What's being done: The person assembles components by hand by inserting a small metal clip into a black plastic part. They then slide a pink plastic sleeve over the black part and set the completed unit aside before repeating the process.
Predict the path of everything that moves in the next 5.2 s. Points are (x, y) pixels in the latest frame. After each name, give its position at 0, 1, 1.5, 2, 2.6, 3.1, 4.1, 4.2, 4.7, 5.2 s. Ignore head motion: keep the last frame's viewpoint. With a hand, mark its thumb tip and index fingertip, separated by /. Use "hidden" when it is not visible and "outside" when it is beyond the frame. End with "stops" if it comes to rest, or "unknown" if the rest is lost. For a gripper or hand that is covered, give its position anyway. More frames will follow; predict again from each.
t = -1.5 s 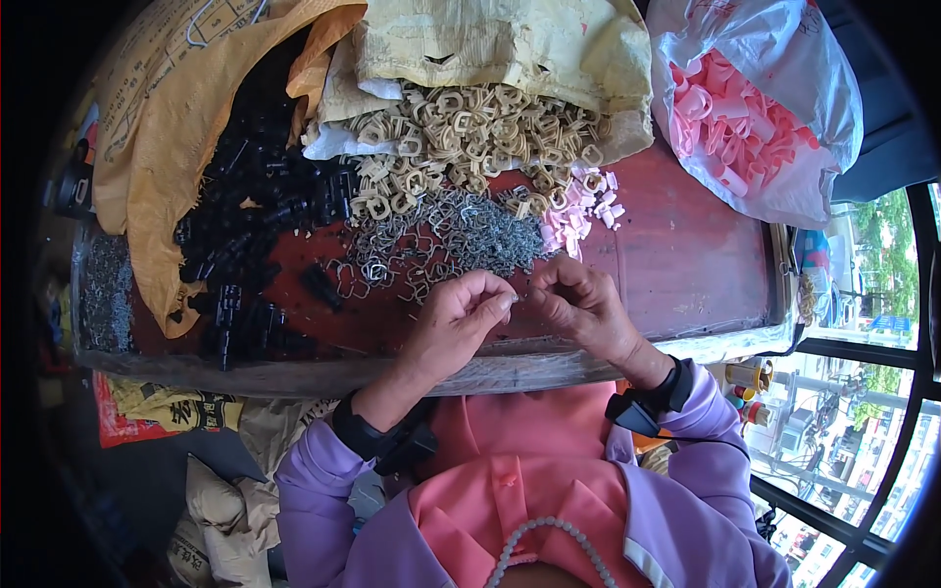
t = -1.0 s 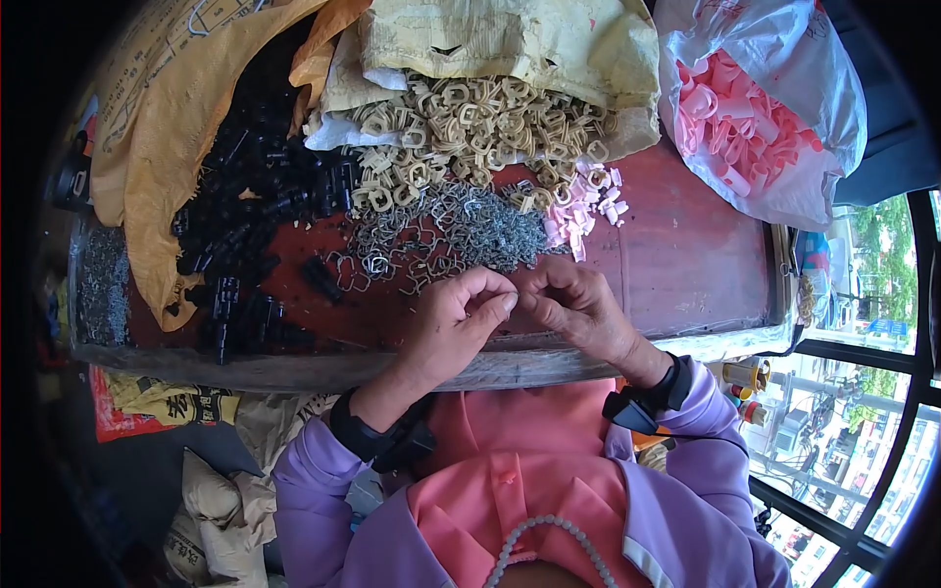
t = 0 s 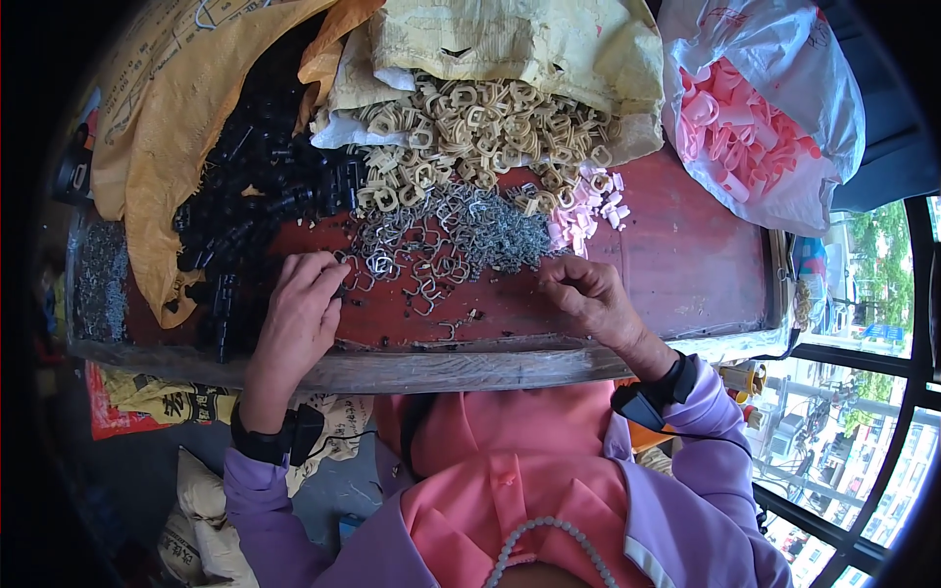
black plastic part: hidden (328, 288) (469, 298) (500, 304) (516, 298) (474, 277) (480, 284) (487, 290) (454, 281) (471, 277)
small metal clip: hidden hidden hidden hidden hidden (499, 304) (508, 322) (509, 324) hidden hidden
left hand: (330, 298)/(340, 265) (336, 293)/(324, 275) (462, 283)/(476, 280) (471, 289)/(495, 284) (491, 303)/(517, 296) (449, 276)/(485, 274) (448, 282)/(484, 271) (458, 288)/(491, 278) (423, 276)/(460, 272) (435, 276)/(468, 260)
right hand: (548, 288)/(546, 289) (547, 306)/(544, 296) (510, 315)/(516, 252) (502, 314)/(506, 246) (502, 316)/(496, 254) (520, 314)/(516, 291) (522, 303)/(518, 326) (517, 307)/(512, 330) (504, 326)/(507, 311) (520, 303)/(523, 303)

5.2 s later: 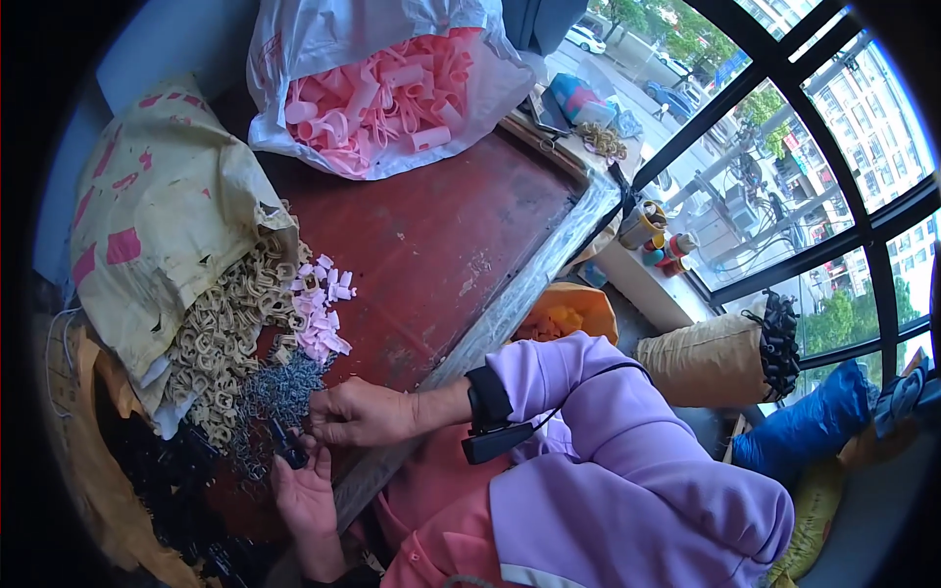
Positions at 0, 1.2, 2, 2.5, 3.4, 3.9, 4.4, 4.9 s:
black plastic part: (287, 444) (319, 439) (325, 434) (310, 439) (323, 443) (311, 434) (304, 421) (308, 355)
beige plastic ring: hidden hidden hidden hidden (325, 449) (318, 442) (309, 428) (312, 363)
left hand: (273, 461)/(285, 429) (310, 461)/(320, 433) (319, 455)/(330, 433) (306, 457)/(314, 438) (316, 454)/(319, 434) (306, 449)/(315, 435) (301, 438)/(306, 422) (304, 371)/(311, 356)
right hand: (320, 434)/(328, 428) (330, 442)/(334, 434) (343, 449)/(341, 440) (303, 390)/(304, 377) (314, 446)/(311, 428) (352, 338)/(344, 325) (338, 351)/(339, 348) (337, 328)/(323, 319)

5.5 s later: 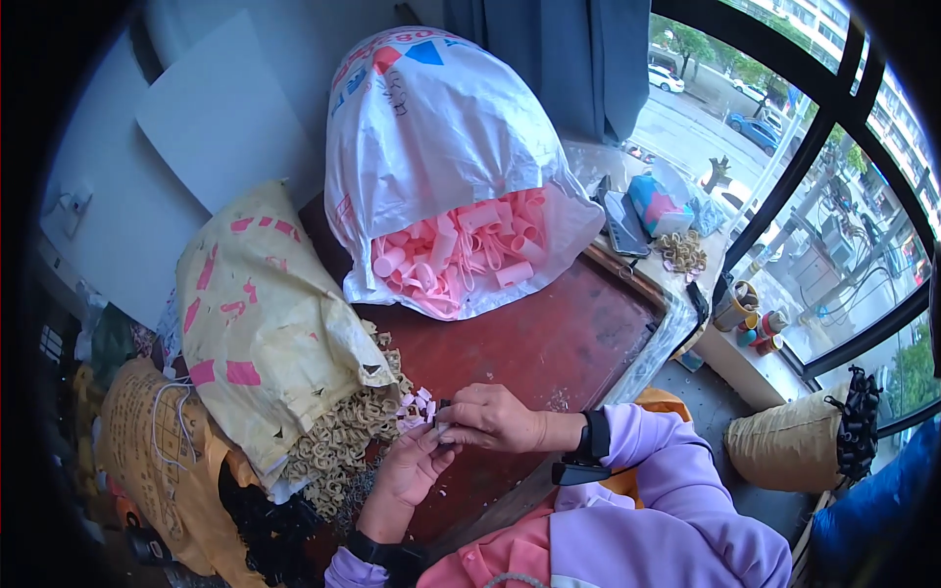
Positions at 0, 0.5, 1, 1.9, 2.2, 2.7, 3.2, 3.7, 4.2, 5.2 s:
black plastic part: (444, 422) (426, 412) (404, 420) (409, 452) (419, 474) (443, 470) (451, 480) (444, 481) hidden hidden
pink plastic sleeve: hidden hidden hidden (457, 419) (444, 464) (469, 465) (483, 472) (480, 475) (488, 490) hidden
beige plastic ring: (415, 450) (419, 421) (395, 425) (401, 458) (416, 463) (439, 470) (454, 479) (448, 482) hidden hidden
left hand: (429, 431)/(439, 419) (414, 415)/(430, 414) (386, 420)/(401, 417) (408, 456)/(409, 438) (420, 466)/(417, 452) (443, 474)/(449, 459) (458, 486)/(459, 467) (456, 490)/(451, 470) (465, 486)/(457, 449) (292, 527)/(272, 514)
right hand: (448, 437)/(442, 415) (455, 387)/(452, 365) (498, 280)/(496, 270) (461, 443)/(452, 418) (456, 481)/(442, 453) (469, 488)/(451, 459) (485, 497)/(468, 471) (480, 501)/(466, 478) (489, 522)/(441, 477) (551, 426)/(550, 405)

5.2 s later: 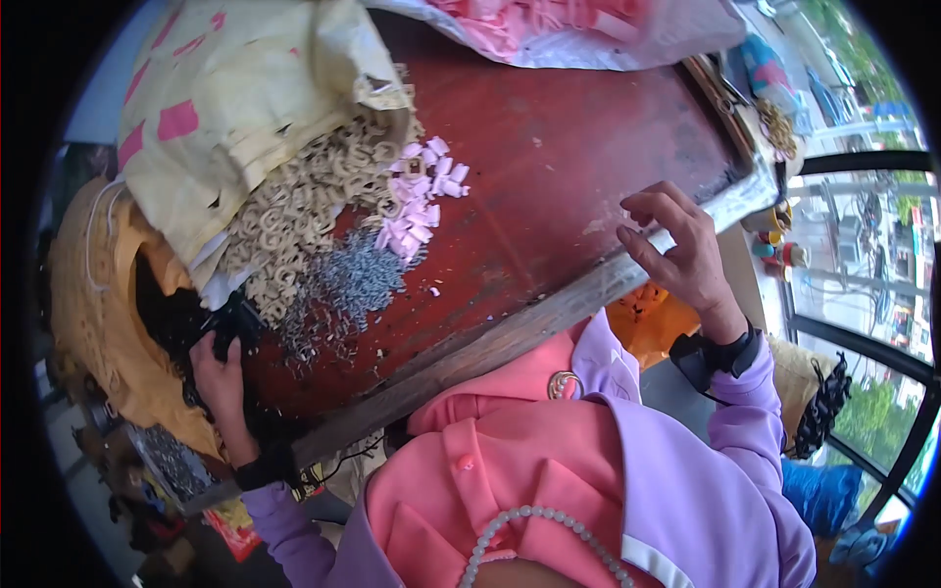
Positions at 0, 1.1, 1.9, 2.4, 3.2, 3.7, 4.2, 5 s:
black plastic part: hidden (243, 353) (247, 389) (356, 319) (355, 302) (354, 303) (369, 286) (383, 288)
left hand: (235, 339)/(213, 325) (254, 369)/(238, 351) (255, 374)/(250, 376) (376, 315)/(368, 302) (381, 296)/(382, 299) (384, 298)/(382, 295) (359, 294)/(379, 265) (375, 304)/(400, 283)
right hand: (630, 237)/(636, 208) (436, 288)/(429, 283) (421, 282)/(413, 275) (384, 302)/(370, 283) (393, 305)/(382, 278) (394, 303)/(396, 291) (399, 305)/(383, 297) (400, 309)/(385, 303)

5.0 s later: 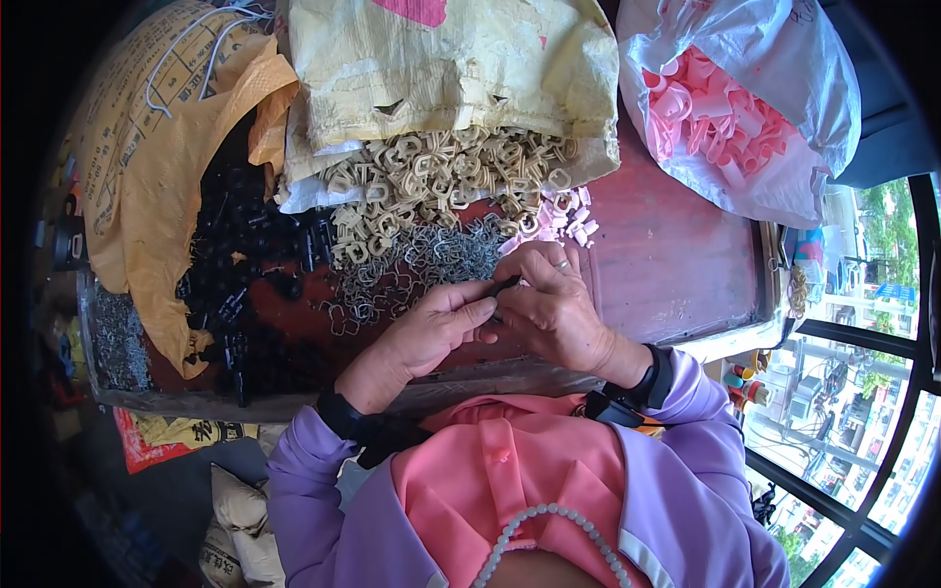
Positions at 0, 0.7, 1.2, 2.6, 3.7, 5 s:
black plastic part: (501, 290) (390, 298) (372, 298) (410, 263) (463, 280) (466, 263)
small metal clip: hidden hidden hidden hidden (500, 281) (465, 275)
left hand: (489, 300)/(511, 291) (374, 309)/(399, 293) (358, 311)/(377, 297) (392, 272)/(412, 262) (443, 291)/(462, 275) (453, 279)/(467, 267)
right hand: (509, 315)/(505, 305) (455, 270)/(448, 257) (436, 249)/(439, 239) (473, 301)/(469, 287) (511, 279)/(508, 279) (512, 229)/(519, 229)

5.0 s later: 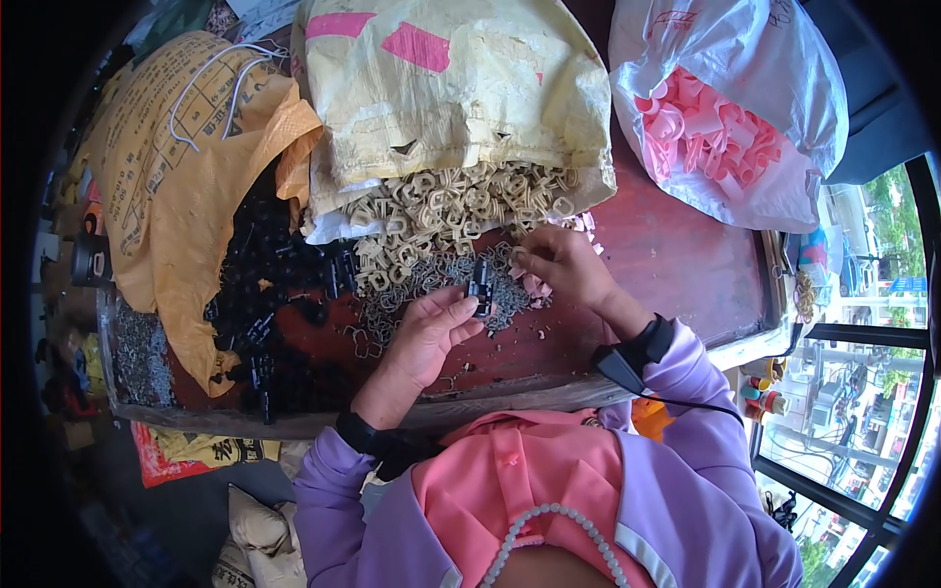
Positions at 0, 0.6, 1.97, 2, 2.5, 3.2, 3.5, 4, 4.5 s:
black plastic part: (479, 288) (521, 290) (504, 289) (504, 290) (516, 294) (539, 313) (522, 293) (546, 299) (524, 339)
pink plastic sleeve: hidden hidden hidden hidden hidden hidden hidden (626, 273) (571, 344)
small metal clip: (479, 298) (520, 302) hidden hidden hidden hidden hidden hidden hidden
beige plastic ring: (516, 238) (536, 297) (503, 300) (504, 300) (516, 302) (530, 314) (511, 298) (534, 305) hidden
small pink plastic button: hidden hidden hidden hidden hidden (538, 311) (515, 296) (537, 303) hidden
left hand: (468, 302)/(481, 292) (507, 308)/(520, 289) (489, 300)/(500, 289) (489, 299)/(501, 289) (502, 306)/(510, 284) (525, 307)/(538, 305) (502, 293)/(515, 299) (531, 302)/(537, 290) (534, 343)/(541, 331)
right hand: (522, 255)/(528, 254) (542, 296)/(545, 296) (588, 227)/(590, 221) (587, 232)/(588, 228) (532, 330)/(536, 324) (562, 313)/(566, 293) (712, 190)/(724, 177) (631, 291)/(628, 257) (561, 365)/(545, 333)

